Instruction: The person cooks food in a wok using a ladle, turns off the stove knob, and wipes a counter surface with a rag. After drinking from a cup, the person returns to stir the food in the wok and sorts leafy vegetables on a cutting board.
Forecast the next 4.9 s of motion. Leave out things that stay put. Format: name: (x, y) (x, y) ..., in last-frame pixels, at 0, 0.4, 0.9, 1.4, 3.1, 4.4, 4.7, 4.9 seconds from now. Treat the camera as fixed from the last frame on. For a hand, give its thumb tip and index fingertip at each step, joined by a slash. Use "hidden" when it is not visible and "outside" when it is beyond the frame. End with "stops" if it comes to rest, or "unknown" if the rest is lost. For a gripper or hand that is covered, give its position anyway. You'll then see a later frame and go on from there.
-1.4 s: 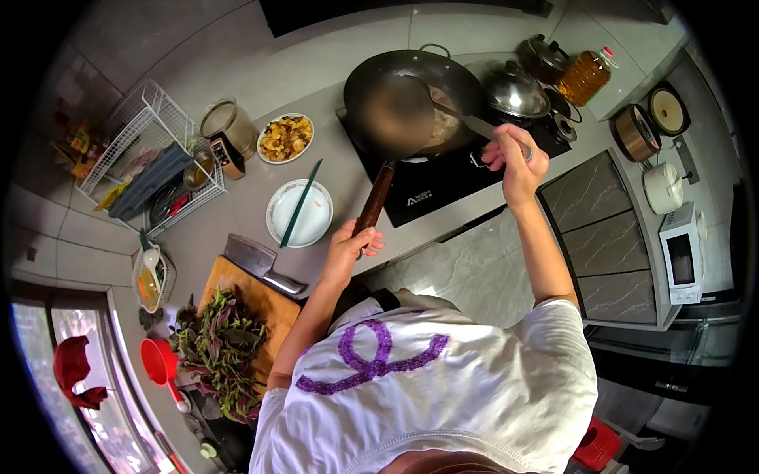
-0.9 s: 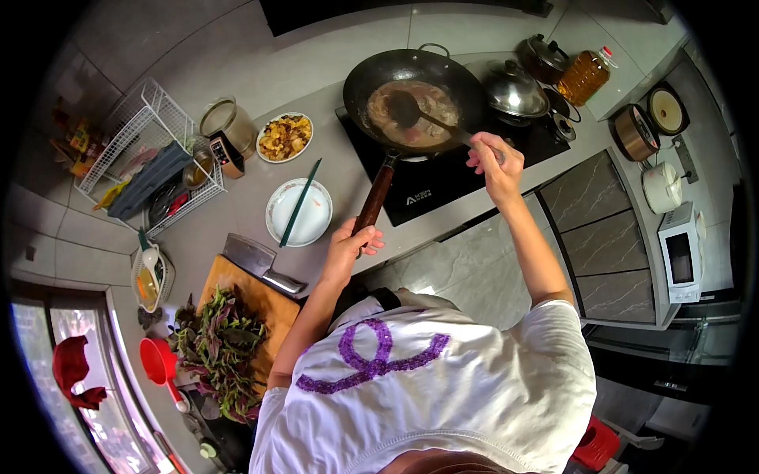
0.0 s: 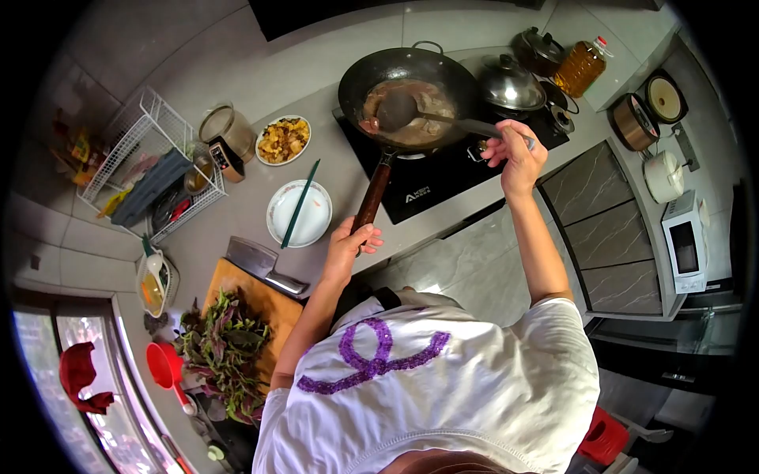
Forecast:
long-handled metal ladle: (439, 119) (444, 120) (450, 111) (434, 123) (448, 82) (475, 97) (461, 111) (461, 116)

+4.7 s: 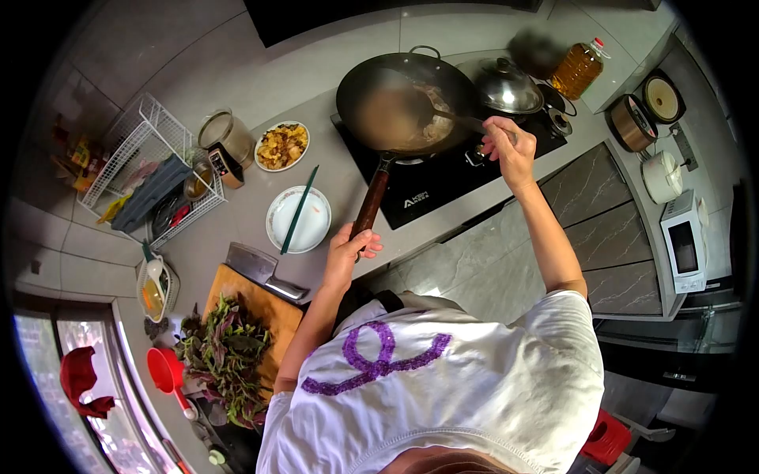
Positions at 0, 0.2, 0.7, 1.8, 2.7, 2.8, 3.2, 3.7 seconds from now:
long-handled metal ladle: (458, 118) (458, 123) (450, 123) (434, 120) (403, 155) (401, 158) (391, 170) (380, 173)
black wok with wooden handle: hidden hidden hidden (408, 104) (400, 108) (399, 109) (391, 115) (391, 115)
right hand: (493, 125)/(486, 123) (513, 122)/(503, 121) (510, 128)/(498, 126) (448, 124)/(446, 118) (437, 177)/(426, 172) (432, 176)/(423, 172) (440, 185)/(415, 179) (381, 298)/(367, 299)

